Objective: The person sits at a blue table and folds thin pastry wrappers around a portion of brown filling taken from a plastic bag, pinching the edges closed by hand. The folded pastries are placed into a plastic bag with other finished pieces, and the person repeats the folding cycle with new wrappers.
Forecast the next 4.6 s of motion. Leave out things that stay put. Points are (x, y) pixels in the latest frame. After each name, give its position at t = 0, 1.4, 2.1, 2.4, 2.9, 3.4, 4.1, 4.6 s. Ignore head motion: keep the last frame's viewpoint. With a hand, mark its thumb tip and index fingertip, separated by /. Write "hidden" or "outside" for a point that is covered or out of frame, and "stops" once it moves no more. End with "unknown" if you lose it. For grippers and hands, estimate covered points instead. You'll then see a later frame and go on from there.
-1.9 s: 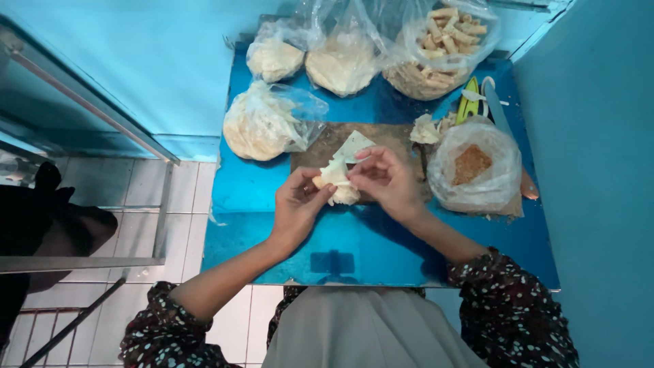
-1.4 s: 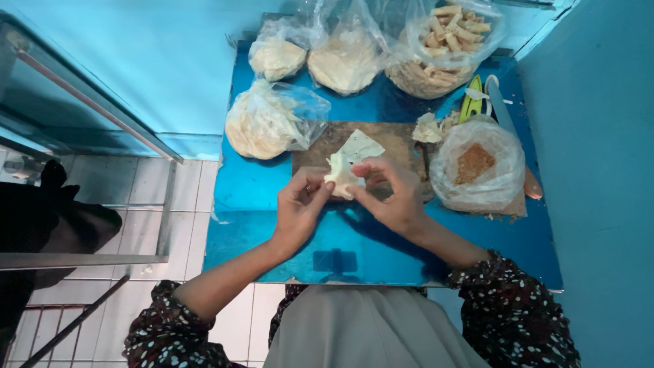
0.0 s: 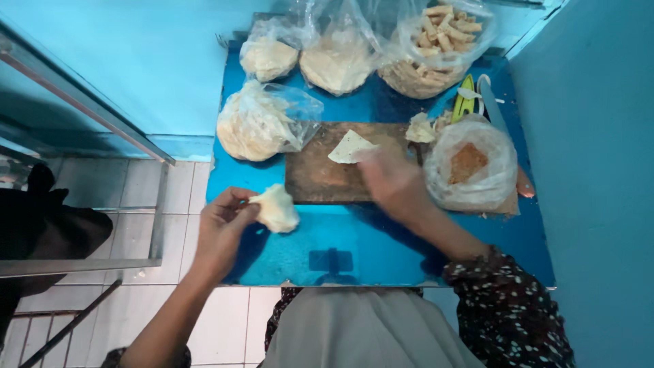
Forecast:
stack of pastry wrappers: (276, 209) (248, 214) stops
thin triangular pastry wrapper: hidden (339, 172) (339, 174) (339, 174) (339, 174) (350, 164) (351, 165) (358, 174)
left hand: (255, 207)/(258, 199) (362, 222)/(349, 179) (310, 177)/(286, 172) (308, 179)/(284, 172) (306, 186)/(290, 172) (345, 185)/(337, 157) (339, 184)/(338, 168) (344, 190)/(343, 176)
right hand: (367, 167)/(362, 158) (286, 123)/(269, 115) (303, 142)/(278, 141) (302, 140)/(282, 139) (312, 148)/(286, 142) (366, 146)/(350, 132) (370, 182)/(363, 162) (455, 169)/(462, 154)

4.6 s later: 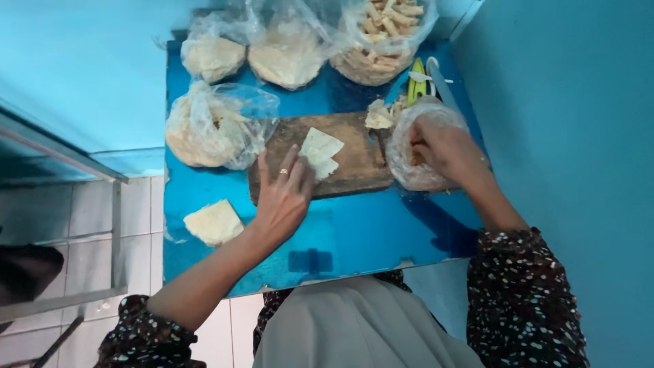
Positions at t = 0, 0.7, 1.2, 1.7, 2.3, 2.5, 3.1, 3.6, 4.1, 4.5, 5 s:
thin triangular pastry wrapper: (322, 166) (307, 167) (303, 164) (309, 164) (315, 165) (316, 165) (313, 165) (311, 163) (309, 163) (310, 159) (309, 157)
left hand: (310, 184)/(307, 170) (300, 180)/(288, 168) (297, 180)/(287, 169) (295, 176)/(287, 168) (302, 175)/(300, 167) (302, 181)/(308, 167) (305, 186)/(307, 172) (309, 172)/(303, 168) (306, 166)/(302, 162) (307, 168)/(306, 164) (304, 164)/(304, 158)
right hand: (415, 150)/(420, 134) (327, 164)/(331, 143) (323, 179)/(308, 162) (330, 165)/(328, 138) (331, 165)/(333, 137) (330, 165)/(333, 135) (325, 171)/(325, 144) (317, 164)/(314, 133) (317, 170)/(318, 142) (317, 164)/(313, 151) (315, 157)/(315, 147)

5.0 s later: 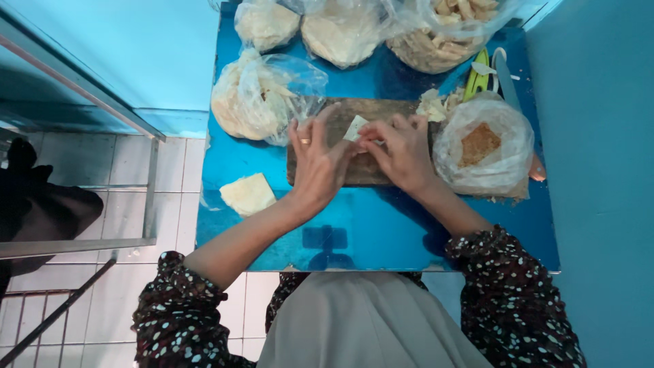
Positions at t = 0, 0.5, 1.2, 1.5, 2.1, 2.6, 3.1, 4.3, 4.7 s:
thin triangular pastry wrapper: (356, 128) (356, 128) (356, 128) (356, 128) (365, 137) (365, 153) (361, 152) (358, 144) (362, 148)
thin triangular pastry wrapper: (357, 145) (357, 140) (352, 128) (357, 122) (376, 102) hidden hidden hidden hidden
left hand: (351, 151)/(352, 145) (346, 149)/(353, 140) (340, 147)/(344, 119) (340, 146)/(345, 124) (343, 152)/(357, 135) (347, 166)/(351, 163) (343, 158)/(331, 149) (342, 155)/(334, 147) (347, 154)/(340, 150)
right hand: (362, 145)/(364, 134) (364, 144)/(364, 129) (359, 136)/(356, 127) (356, 125)/(352, 104) (379, 98)/(383, 67) outside (464, 166)/(468, 137) (367, 167)/(355, 145) (386, 147)/(392, 108)

